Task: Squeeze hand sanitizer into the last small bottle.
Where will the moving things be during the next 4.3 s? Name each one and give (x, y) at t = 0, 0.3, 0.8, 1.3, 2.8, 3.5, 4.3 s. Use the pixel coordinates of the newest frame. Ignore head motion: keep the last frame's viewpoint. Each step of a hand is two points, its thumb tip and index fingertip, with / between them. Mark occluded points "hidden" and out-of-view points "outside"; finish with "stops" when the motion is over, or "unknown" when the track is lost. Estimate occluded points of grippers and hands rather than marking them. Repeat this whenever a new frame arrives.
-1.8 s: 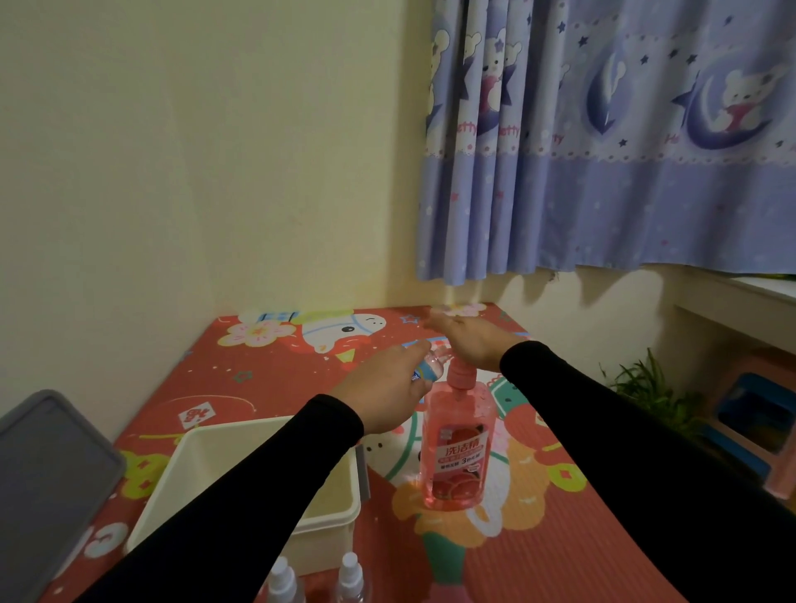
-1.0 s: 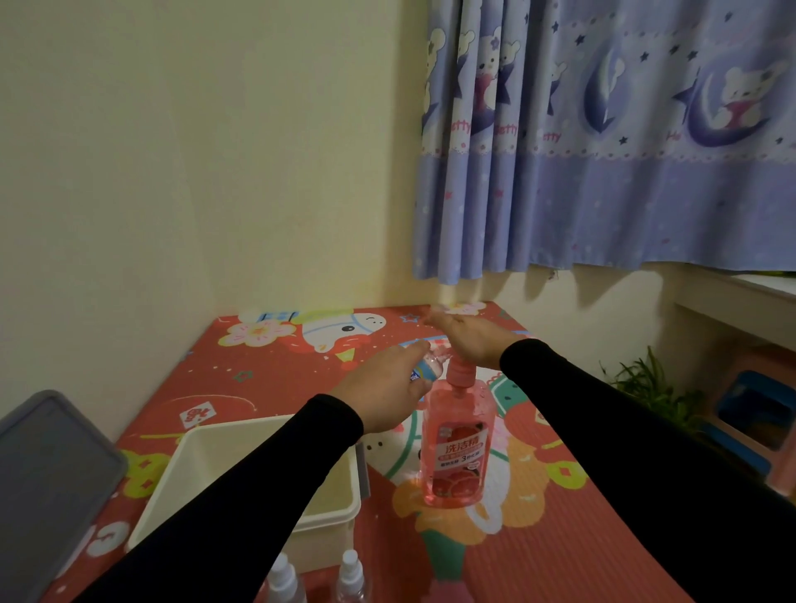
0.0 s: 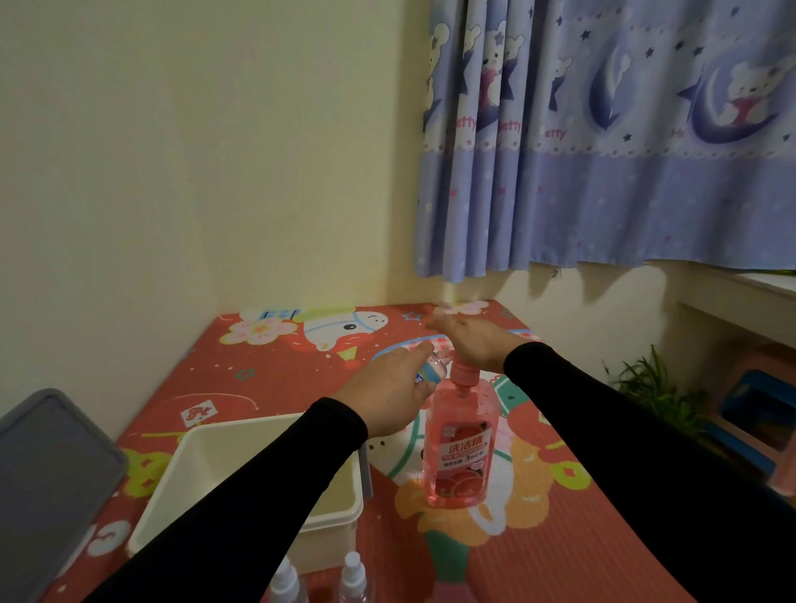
right hand: (434, 314)/(425, 325) (435, 298)/(424, 313) (436, 295)/(430, 309) (440, 297)/(435, 307) (434, 306)/(426, 320) (438, 294)/(428, 311) (435, 313)/(426, 327)

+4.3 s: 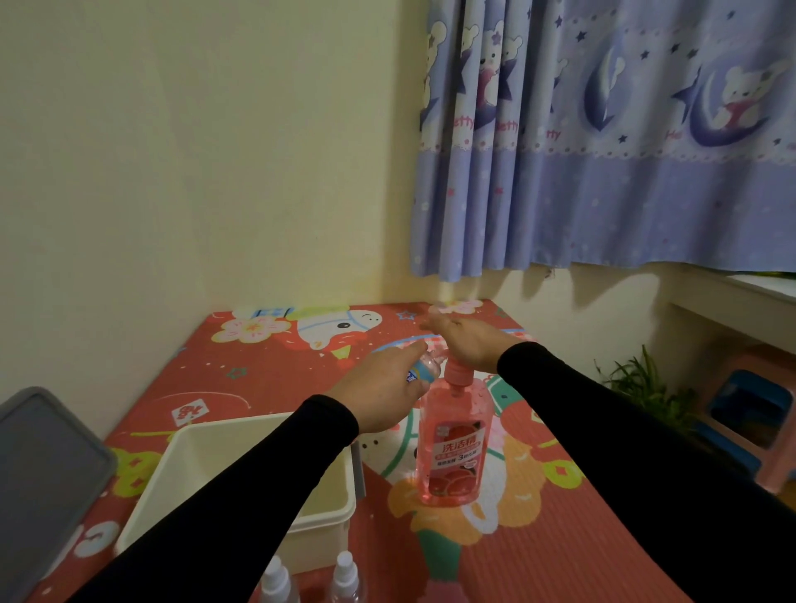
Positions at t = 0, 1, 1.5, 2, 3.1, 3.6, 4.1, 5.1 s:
right hand: (429, 312)/(420, 326) (429, 305)/(420, 319) (430, 303)/(419, 318) stops

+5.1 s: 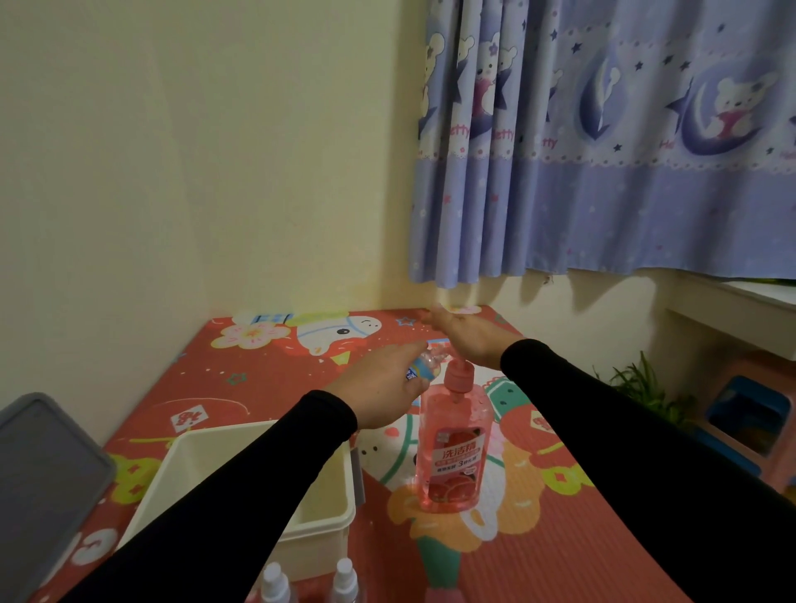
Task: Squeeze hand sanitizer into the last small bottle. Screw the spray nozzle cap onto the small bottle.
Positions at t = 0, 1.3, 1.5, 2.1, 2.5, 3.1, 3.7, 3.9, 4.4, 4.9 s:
small clear bottle with blue and white label: (422, 369) (416, 369) (412, 372) (387, 383) (338, 389) (169, 491) outside (64, 600) (79, 596) outside
white spray nozzle cap with dip tube: hidden hidden hidden hidden outside outside outside outside (237, 421) (281, 367)
left hand: (430, 372)/(427, 335) (428, 373)/(427, 340) (428, 374)/(423, 343) (408, 379)/(401, 347) (362, 385)/(351, 346) (202, 474)/(180, 410) (103, 571)/(81, 521) (97, 571)/(80, 511) (117, 579)/(101, 517) (142, 599)/(132, 529)
right hand: (429, 304)/(417, 320) (434, 294)/(426, 312) (434, 289)/(431, 307) (439, 291)/(437, 294) (445, 299)/(442, 300) (231, 589)/(235, 532) outside outside (162, 497)/(145, 493) (220, 408)/(206, 402)

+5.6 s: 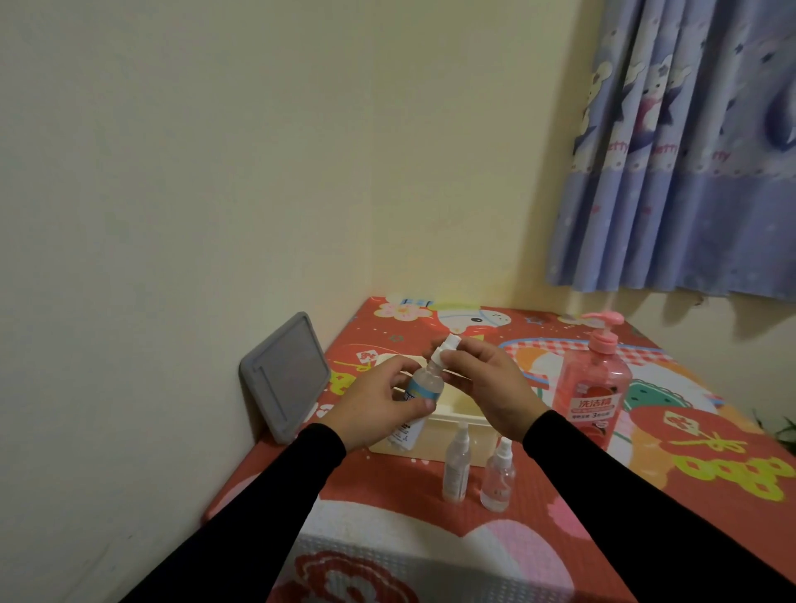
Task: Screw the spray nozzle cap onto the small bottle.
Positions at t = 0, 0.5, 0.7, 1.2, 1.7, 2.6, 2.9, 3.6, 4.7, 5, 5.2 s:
small clear bottle with blue and white label: (418, 403) (433, 402) (438, 401) (451, 398) (457, 390) (464, 382) (464, 383) (462, 387) (463, 372) (461, 364) (463, 358)
white spray nozzle cap with dip tube: (445, 351) (460, 353) (465, 352) (478, 350) (479, 346) (486, 336) (486, 335) (484, 340) (484, 332) (480, 326) (480, 323)
left hand: (435, 401)/(426, 373) (450, 397)/(446, 370) (455, 395)/(454, 368) (469, 394)/(466, 371) (473, 383)/(473, 360) (482, 374)/(476, 349) (482, 375)/(479, 351) (480, 380)/(474, 360) (481, 369)/(478, 356) (480, 360)/(471, 352) (480, 357)/(470, 345)
right hand: (441, 355)/(429, 352) (449, 355)/(461, 367) (459, 349)/(455, 369) (460, 343)/(486, 370) (480, 341)/(469, 316) (479, 333)/(486, 356) (477, 332)/(469, 330) (473, 338)/(486, 350) (473, 332)/(466, 335) (469, 324)/(461, 332) (470, 321)/(461, 326)

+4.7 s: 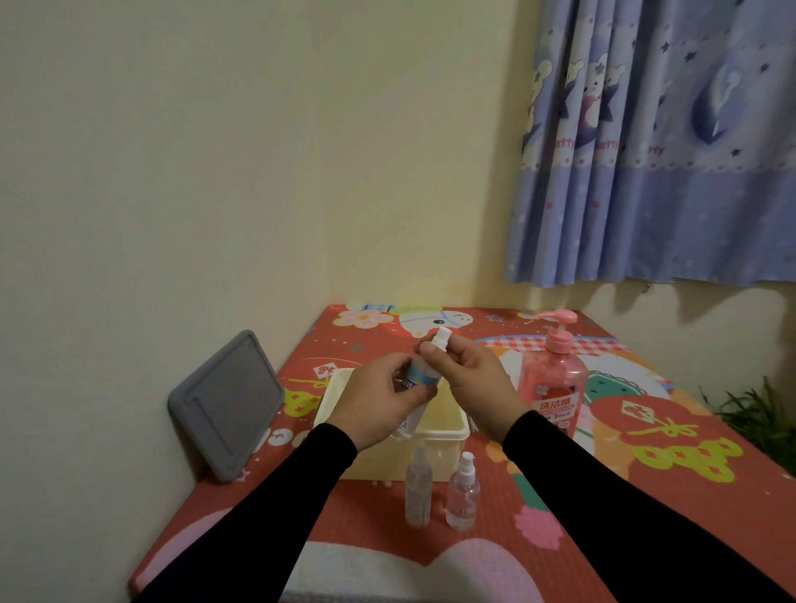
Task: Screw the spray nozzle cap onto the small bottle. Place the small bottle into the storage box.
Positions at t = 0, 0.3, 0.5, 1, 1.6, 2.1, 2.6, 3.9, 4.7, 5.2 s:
small clear bottle with blue and white label: (417, 388) (414, 380) (415, 374) (418, 378) (407, 366) (424, 375) (427, 395) (440, 423) stops
white spray nozzle cap with dip tube: (439, 341) (434, 334) (435, 331) (440, 326) (419, 323) (423, 333) (420, 354) hidden (440, 409) (440, 409)
left hand: (435, 384)/(431, 369) (433, 374)/(424, 366) (433, 371)/(423, 359) (433, 369)/(433, 345) (422, 352)/(410, 335) (431, 362)/(426, 354) (429, 379)/(423, 373) (445, 417)/(436, 424) (433, 388)/(430, 394) (436, 421)/(430, 420)
right hand: (424, 344)/(416, 348) (419, 336)/(412, 345) (420, 333)/(412, 338) (426, 328)/(417, 324) (490, 413)/(493, 377) (510, 479)/(510, 455) (498, 504)/(492, 463) stops

